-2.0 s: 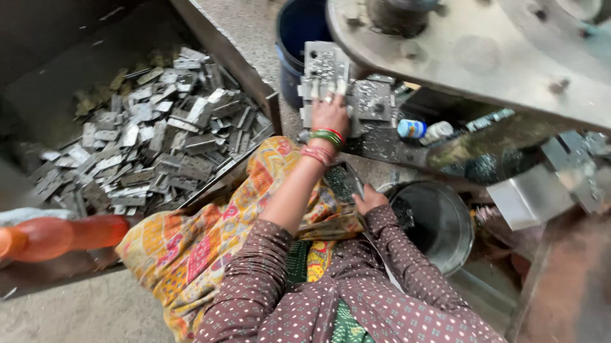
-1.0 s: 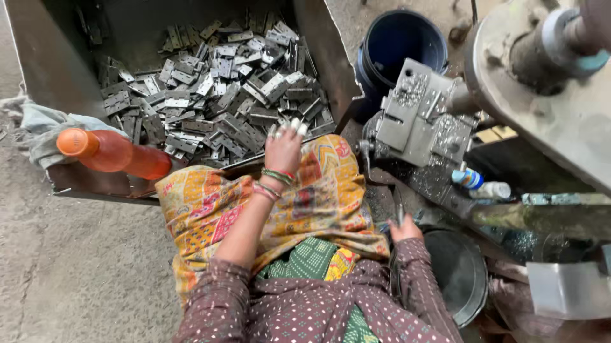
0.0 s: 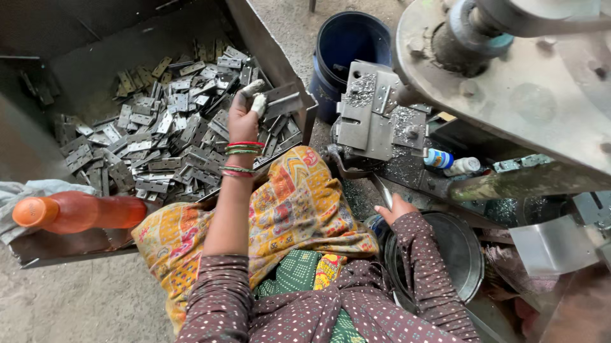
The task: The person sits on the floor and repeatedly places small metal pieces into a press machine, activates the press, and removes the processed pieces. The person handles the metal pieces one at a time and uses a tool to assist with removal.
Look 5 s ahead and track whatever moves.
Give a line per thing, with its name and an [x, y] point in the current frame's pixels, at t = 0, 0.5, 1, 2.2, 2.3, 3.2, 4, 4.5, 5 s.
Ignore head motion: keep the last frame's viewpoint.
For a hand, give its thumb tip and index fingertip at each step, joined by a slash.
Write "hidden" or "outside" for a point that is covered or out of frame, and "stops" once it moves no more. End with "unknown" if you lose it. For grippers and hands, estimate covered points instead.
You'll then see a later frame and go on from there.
metal press lever handle: [380, 187] [373, 184] [372, 183] [369, 186] [369, 186] [363, 194] [366, 189] [362, 195] [360, 195]
small steel hinge: [281, 101] [302, 110] [302, 107] [355, 134] [355, 134] [365, 115] [365, 110] [368, 108] [368, 102]
left hand: [262, 101]/[260, 86] [287, 111]/[284, 96] [285, 115]/[280, 98] [329, 146]/[319, 132] [328, 150]/[326, 129] [360, 136]/[358, 132] [360, 135]/[357, 132] [358, 133]/[357, 132] [357, 121]/[356, 123]
right hand: [376, 208]/[394, 206] [370, 206]/[387, 203] [369, 204]/[387, 202] [365, 207]/[382, 203] [363, 208]/[382, 202] [361, 212]/[373, 209] [359, 210]/[376, 204] [358, 214]/[374, 209] [357, 214]/[371, 209]

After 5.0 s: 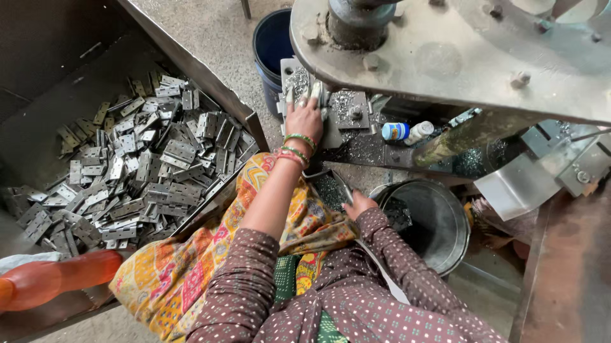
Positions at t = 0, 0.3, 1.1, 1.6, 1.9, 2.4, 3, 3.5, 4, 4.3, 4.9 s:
metal press lever handle: [342, 185] [344, 179] [344, 177] [342, 186] [347, 178] [347, 178] [362, 175] [371, 176] [355, 177] [347, 176] [346, 176]
small steel hinge: [320, 94] [323, 135] [323, 119] [321, 106] [320, 102] [319, 92] stops
small steel hinge: hidden hidden hidden hidden hidden hidden hidden [194, 150] [233, 119] [320, 127] [326, 134]
left hand: [316, 115]/[316, 117] [326, 153]/[325, 141] [328, 139]/[314, 126] [324, 131]/[321, 127] [322, 124]/[320, 123] [322, 123]/[321, 124] [290, 144]/[281, 127] [211, 154]/[206, 144] [235, 142]/[237, 129] [322, 153]/[324, 136] [324, 151]/[328, 136]
right hand: [343, 204]/[356, 196] [342, 199]/[356, 189] [342, 199]/[357, 189] [344, 202]/[354, 194] [346, 199]/[359, 194] [345, 201]/[359, 197] [362, 196]/[375, 185] [373, 200]/[388, 190] [356, 198]/[372, 188] [348, 196]/[363, 188] [345, 197]/[361, 187]

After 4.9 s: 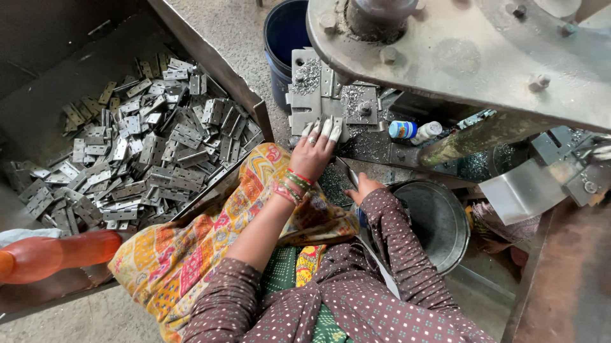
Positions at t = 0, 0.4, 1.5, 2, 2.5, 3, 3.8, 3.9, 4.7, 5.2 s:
metal press lever handle: [348, 171] [349, 172] [345, 181] [343, 182] [343, 183] [345, 181] [346, 174] [346, 174] [344, 180] [349, 174]
small steel hinge: [331, 129] [324, 124] [329, 101] [328, 97] [328, 89] [328, 88] [332, 125] [332, 109] [330, 104] [329, 95]
left hand: [328, 145]/[334, 131] [316, 149]/[323, 129] [331, 125]/[329, 119] [331, 124]/[328, 118] [330, 109]/[327, 99] [326, 110]/[326, 106] [332, 136]/[336, 127] [333, 125]/[335, 119] [330, 125]/[327, 120] [329, 112]/[328, 111]

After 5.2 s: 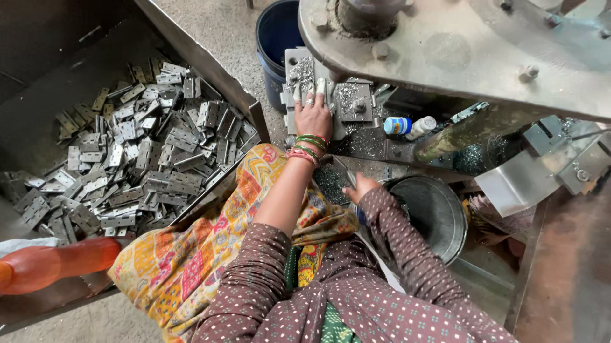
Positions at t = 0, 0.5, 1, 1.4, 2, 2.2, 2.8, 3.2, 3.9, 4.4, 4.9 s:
metal press lever handle: [347, 172] [347, 173] [355, 177] [372, 163] [363, 170] [355, 171] [345, 168] [341, 180] [346, 173] stops
small steel hinge: [324, 93] [323, 83] [326, 79] [326, 79] [326, 79] [326, 79] [326, 79] [326, 79] hidden hidden hidden
small steel hinge: hidden hidden hidden hidden [197, 136] [291, 108] [324, 103] [324, 100] [322, 88] [324, 101] [327, 100]
left hand: [324, 111]/[323, 111] [324, 113]/[324, 113] [329, 123]/[328, 118] [223, 137]/[198, 123] [223, 136]/[227, 125] [313, 130]/[315, 126] [326, 124]/[322, 121] [323, 124]/[320, 121] [322, 110]/[321, 110] [323, 131]/[321, 131] [323, 123]/[324, 117]
right hand: [344, 192]/[357, 184] [343, 194]/[357, 185] [353, 196]/[366, 182] [376, 185]/[389, 174] [365, 191]/[379, 181] [356, 192]/[370, 182] [342, 189]/[360, 175] [341, 199]/[353, 191] [342, 193]/[357, 186] stops

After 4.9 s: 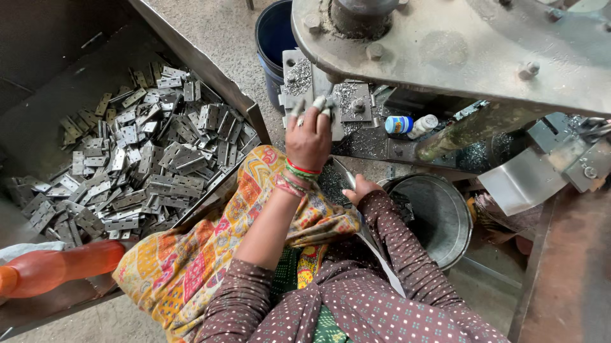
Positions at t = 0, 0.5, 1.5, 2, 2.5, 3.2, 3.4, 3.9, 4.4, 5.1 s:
metal press lever handle: [346, 173] [348, 170] [345, 183] [346, 182] [375, 162] [369, 167] [358, 170] [350, 170] [347, 175] [344, 183]
small steel hinge: [325, 101] [327, 117] [324, 94] [323, 82] [324, 80] [324, 80] [324, 80] [324, 80] [324, 80] hidden
small steel hinge: hidden hidden hidden hidden hidden [204, 161] [251, 117] [324, 121] [326, 101] [325, 93]
left hand: [324, 123]/[325, 117] [327, 142]/[322, 131] [326, 118]/[325, 115] [328, 107]/[326, 106] [226, 164]/[221, 146] [216, 171]/[223, 161] [256, 139]/[260, 130] [326, 141]/[317, 123] [329, 120]/[326, 112] [324, 119]/[322, 115]
right hand: [345, 192]/[359, 185] [343, 192]/[363, 178] [346, 198]/[357, 191] [349, 199]/[358, 193] [374, 183]/[390, 176] [367, 187]/[382, 181] [355, 190]/[372, 185] [346, 190]/[365, 179] [348, 194]/[360, 186] [343, 201]/[354, 194]

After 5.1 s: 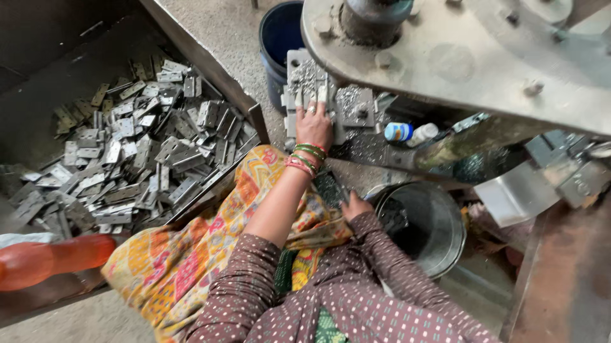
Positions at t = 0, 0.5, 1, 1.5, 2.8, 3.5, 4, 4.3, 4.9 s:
metal press lever handle: [340, 186] [340, 186] [346, 178] [344, 175] [341, 184] [343, 180] [350, 182] [369, 165] [370, 171]
small steel hinge: [326, 95] [325, 88] [326, 140] [314, 109] [326, 104] [326, 96] [335, 82] stops
left hand: [324, 121]/[322, 117] [322, 109]/[323, 110] [330, 156]/[332, 142] [317, 132]/[316, 119] [326, 126]/[324, 119] [323, 124]/[322, 122] [300, 118]/[296, 108] [211, 142]/[189, 127] [189, 139]/[193, 132]
right hand: [338, 205]/[350, 198] [338, 203]/[348, 193] [341, 194]/[357, 189] [341, 196]/[357, 186] [340, 198]/[353, 189] [342, 198]/[356, 192] [347, 198]/[360, 192] [366, 185]/[383, 177] [366, 190]/[383, 183]

